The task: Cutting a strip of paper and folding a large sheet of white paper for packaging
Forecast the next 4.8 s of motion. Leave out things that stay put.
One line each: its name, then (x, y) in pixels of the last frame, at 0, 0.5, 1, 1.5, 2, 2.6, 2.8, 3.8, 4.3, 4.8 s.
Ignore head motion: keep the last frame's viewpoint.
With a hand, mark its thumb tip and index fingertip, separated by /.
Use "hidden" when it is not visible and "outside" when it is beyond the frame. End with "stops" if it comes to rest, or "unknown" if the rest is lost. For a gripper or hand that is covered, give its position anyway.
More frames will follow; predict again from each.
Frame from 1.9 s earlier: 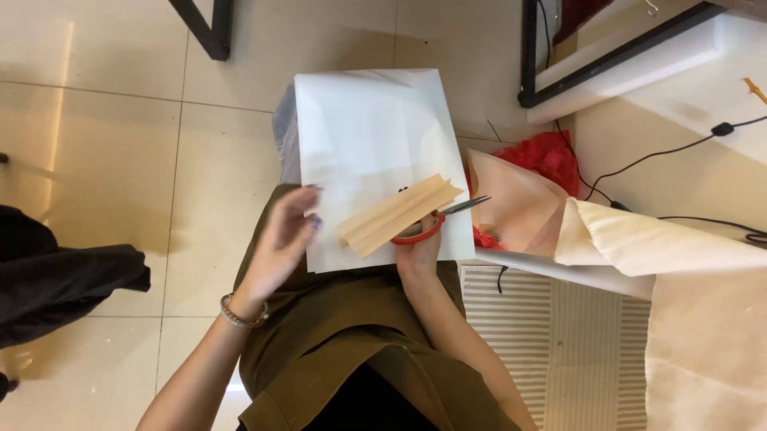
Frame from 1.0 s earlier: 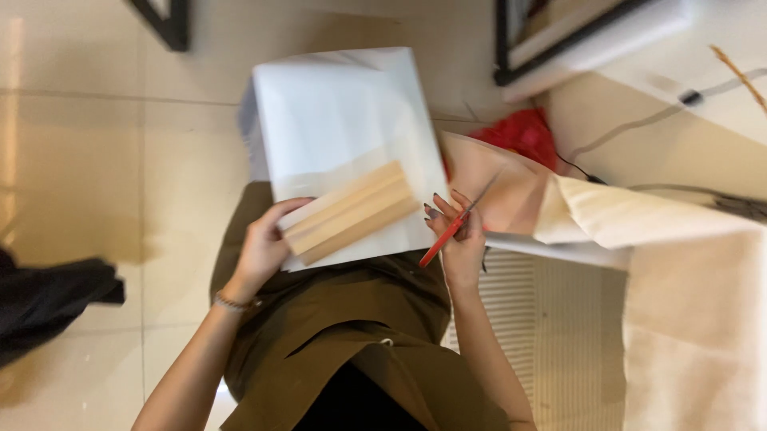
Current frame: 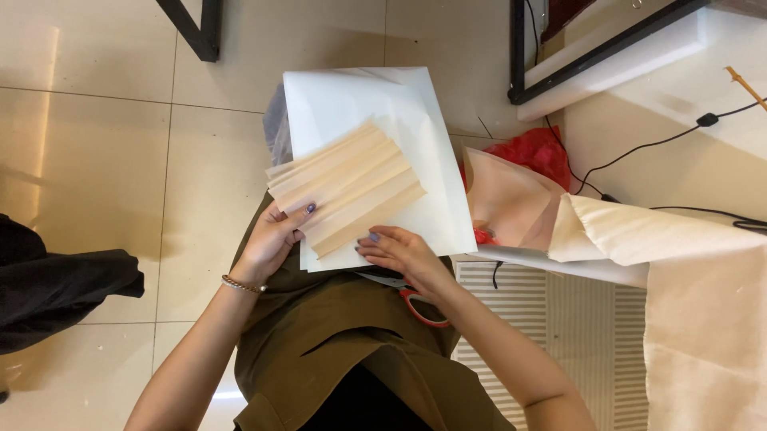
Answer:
pleated tan paper: (346, 189) (347, 186) (363, 199) (376, 207) (379, 202) (378, 208) (377, 210) (382, 208) (371, 213) (384, 204)
left hand: (309, 211)/(307, 199) (308, 219)/(299, 172) (319, 176)/(332, 168) (358, 218)/(362, 171) (369, 248)/(360, 170) (364, 222)/(360, 195) (363, 225)/(362, 199) (362, 206)/(359, 204) (355, 205)/(362, 213) (364, 213)/(351, 178)
right hand: (377, 236)/(371, 230) (369, 228)/(367, 213) (367, 232)/(363, 215) (369, 233)/(364, 213) (366, 237)/(364, 217) (366, 235)/(357, 218) (367, 235)/(358, 219) (366, 240)/(362, 216) (366, 245)/(365, 216) (369, 227)/(371, 210)

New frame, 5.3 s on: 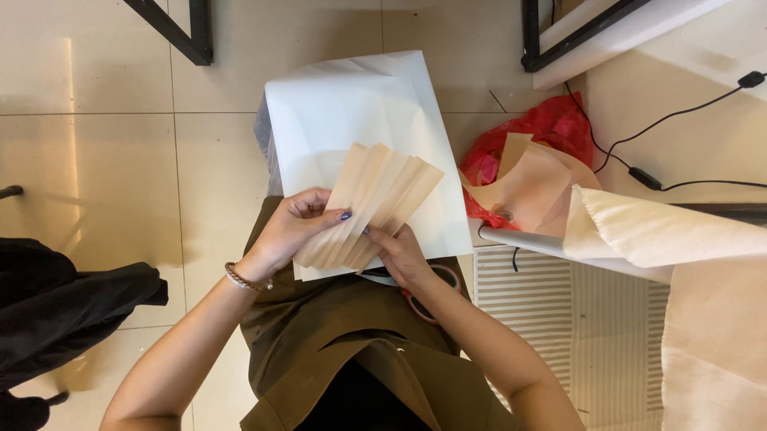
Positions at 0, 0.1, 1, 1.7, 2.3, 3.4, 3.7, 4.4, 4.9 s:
pleated tan paper: (369, 208) (366, 211) (362, 217) (361, 211) (391, 208) (371, 198) (381, 215) (366, 211) (371, 238)
left hand: (348, 217)/(347, 201) (346, 220)/(346, 188) (352, 232)/(354, 216) (362, 222)/(358, 212) (379, 224)/(357, 197) (348, 225)/(369, 222) (353, 234)/(369, 236) (345, 229)/(360, 234) (345, 245)/(350, 254)
right hand: (368, 232)/(370, 209) (366, 233)/(369, 211) (366, 245)/(363, 220) (385, 217)/(376, 197) (399, 209)/(396, 196) (412, 225)/(417, 184) (367, 234)/(357, 222) (393, 217)/(393, 185) (355, 232)/(361, 213)

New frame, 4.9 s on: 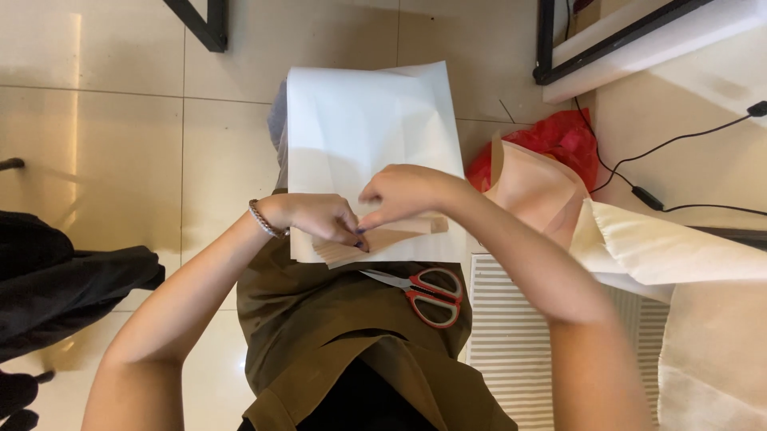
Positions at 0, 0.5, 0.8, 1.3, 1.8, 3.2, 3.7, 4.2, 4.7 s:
pleated tan paper: (379, 237) (365, 238) stops
left hand: (352, 242)/(356, 252) (344, 247)/(350, 253) (320, 241)/(337, 239) (286, 245)/(291, 238) (270, 225)/(274, 218) (320, 223)/(320, 209) (322, 253)/(334, 237) (320, 251)/(333, 233) (318, 253)/(330, 238)
right hand: (364, 230)/(370, 212) (382, 249)/(386, 242) (383, 247)/(384, 238) (376, 246)/(376, 240) stops

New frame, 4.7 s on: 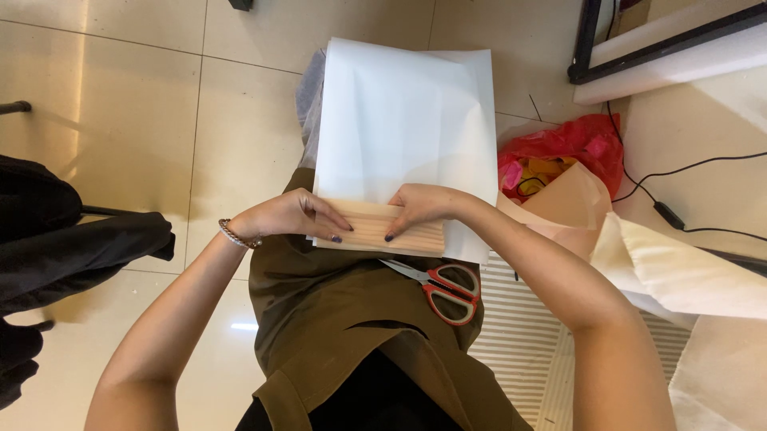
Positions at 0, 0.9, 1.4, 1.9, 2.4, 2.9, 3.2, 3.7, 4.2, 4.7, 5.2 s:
pleated tan paper: (379, 225) (368, 218) (372, 206) (374, 206) (374, 206) (383, 209) (384, 209) (389, 207) (390, 202) (389, 200) (392, 212)
red-handled scissors: (431, 281) (431, 281) (431, 281) (431, 281) (431, 281) (427, 283) (477, 332) (491, 253) (480, 263) (482, 269) (489, 256)
large white paper sheet: (406, 150) (406, 150) (406, 150) (406, 150) (406, 150) (414, 145) (423, 146) (425, 146) (423, 140) (428, 143) (431, 143)
left hand: (336, 239)/(348, 225) (327, 232)/(344, 214) (334, 226)/(349, 206) (332, 225)/(347, 205) (332, 226)/(347, 206) (333, 233)/(349, 209) (332, 233)/(349, 207) (335, 233)/(351, 207) (331, 230)/(345, 205) (329, 227)/(343, 205) (343, 234)/(358, 210)
right hand: (389, 241)/(390, 229) (369, 219)/(357, 188) (381, 241)/(371, 199) (408, 226)/(393, 201) (404, 233)/(397, 202) (441, 313)/(441, 271) (451, 334)/(457, 305) (456, 236)/(472, 243) (442, 245)/(463, 248) (447, 245)/(464, 251) (452, 236)/(472, 239)

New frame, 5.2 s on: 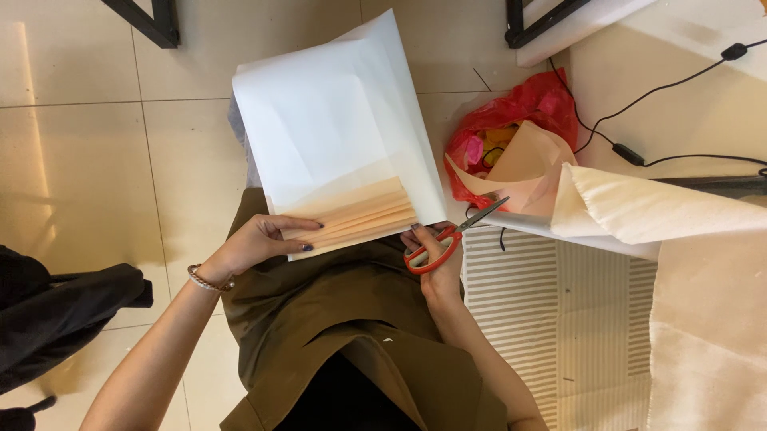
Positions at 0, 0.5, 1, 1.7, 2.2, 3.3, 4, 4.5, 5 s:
red-handled scissors: (451, 236) (447, 299) (437, 292) (439, 292) (436, 272) (431, 269) stops
right hand: (417, 225)/(438, 224) (443, 301)/(420, 294) (435, 291)/(417, 289) (449, 286)/(414, 297) (447, 263)/(408, 268) (415, 268)/(409, 263) (412, 267)/(411, 269) stops

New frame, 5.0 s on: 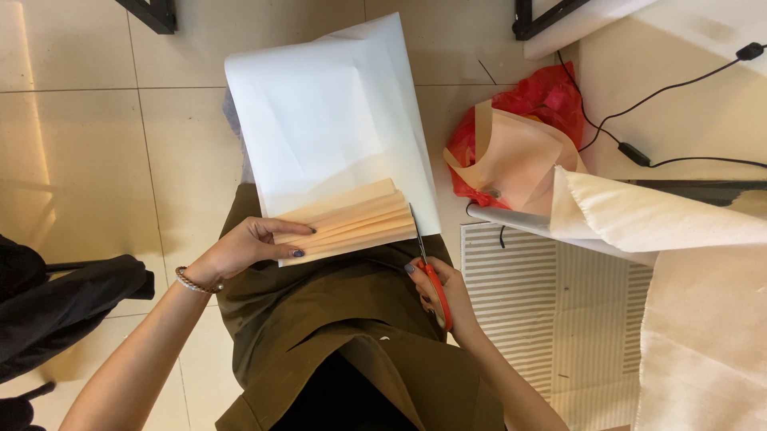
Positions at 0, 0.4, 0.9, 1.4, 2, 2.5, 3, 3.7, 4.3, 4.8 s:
pleated tan paper: (345, 221) (345, 222) (343, 223) (332, 223) (331, 233) outside outside hidden hidden hidden
red-handled scissors: (428, 267) (425, 258) (423, 267) (413, 268) (413, 266) (412, 267) (411, 269) (416, 264) (417, 252) (419, 250)
large white paper sheet: (333, 142) (332, 141) (332, 148) (327, 158) (335, 144) stops
left hand: (298, 255)/(310, 225) (296, 255)/(307, 226) (295, 256)/(306, 227) (315, 252)/(272, 183) (302, 227)/(309, 190) outside unknown
right hand: (409, 266)/(411, 268) (407, 258)/(407, 258) (407, 264)/(407, 264) (400, 271)/(402, 281) (403, 272)/(401, 272) (400, 272)/(400, 276) (398, 274)/(397, 277) (404, 267)/(398, 270) (404, 258)/(397, 256) (405, 256)/(404, 263)

